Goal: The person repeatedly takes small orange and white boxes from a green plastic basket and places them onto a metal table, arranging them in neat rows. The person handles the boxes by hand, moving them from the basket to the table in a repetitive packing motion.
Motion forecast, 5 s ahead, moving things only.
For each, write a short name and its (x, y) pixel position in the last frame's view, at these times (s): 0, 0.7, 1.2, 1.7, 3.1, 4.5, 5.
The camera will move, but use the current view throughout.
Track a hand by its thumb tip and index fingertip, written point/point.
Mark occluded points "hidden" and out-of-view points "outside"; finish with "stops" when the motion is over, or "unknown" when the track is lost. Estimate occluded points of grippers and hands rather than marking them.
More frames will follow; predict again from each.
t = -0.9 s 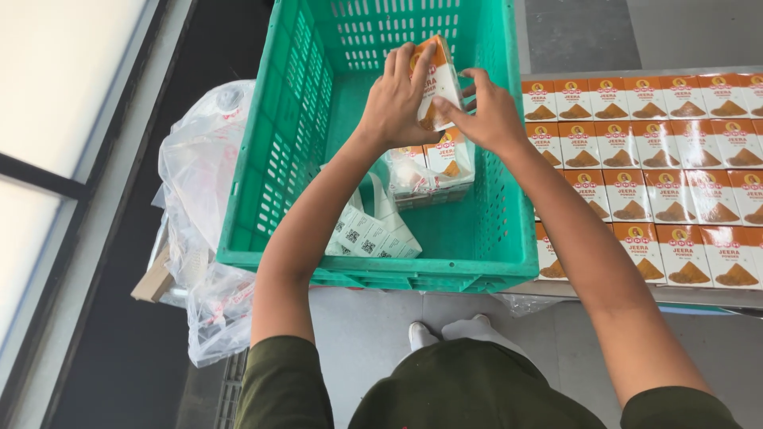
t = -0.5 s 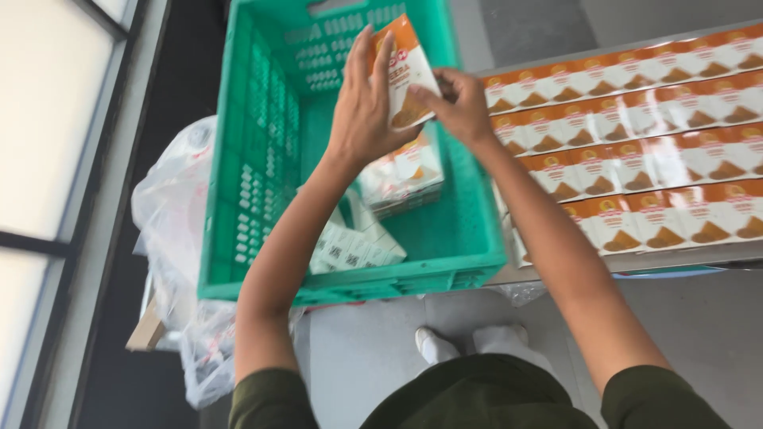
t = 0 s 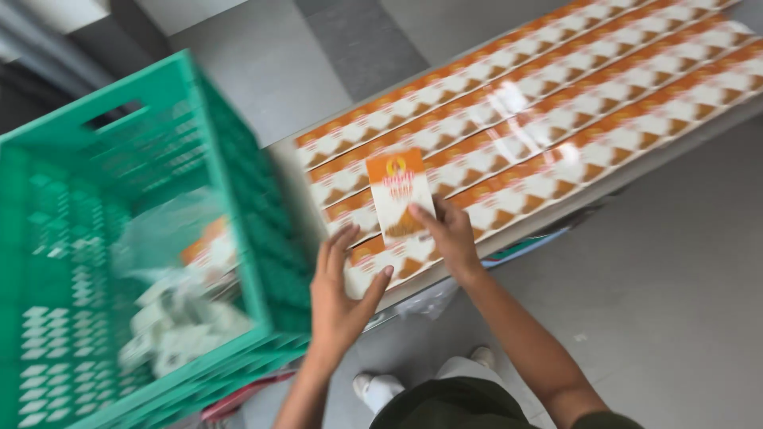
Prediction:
orange and white jeera powder box: (402, 195) (694, 207) (739, 139) (712, 95) (696, 50) hidden hidden
left hand: (391, 271)/(357, 229) (687, 223)/(661, 204) (729, 150)/(706, 138) (711, 111)/(688, 100) (713, 81)/(679, 64) (650, 200)/(640, 196) (559, 286)/(548, 287)
right hand: (414, 209)/(409, 205) (709, 219)/(692, 218) (753, 146)/(745, 149) (729, 99)/(718, 102) (709, 51)/(710, 52) (630, 154)/(624, 152) (535, 222)/(529, 219)

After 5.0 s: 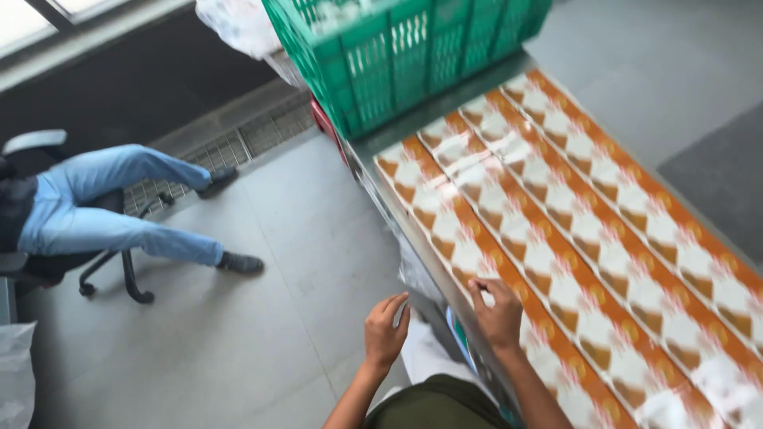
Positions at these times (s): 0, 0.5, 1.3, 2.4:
left hand: (408, 308)/(406, 297) (378, 219)/(376, 209) (348, 19)/(352, 8) (396, 89)/(426, 61)
right hand: (471, 287)/(475, 283) (438, 178)/(442, 177) (436, 38)/(441, 40) (403, 63)/(412, 60)

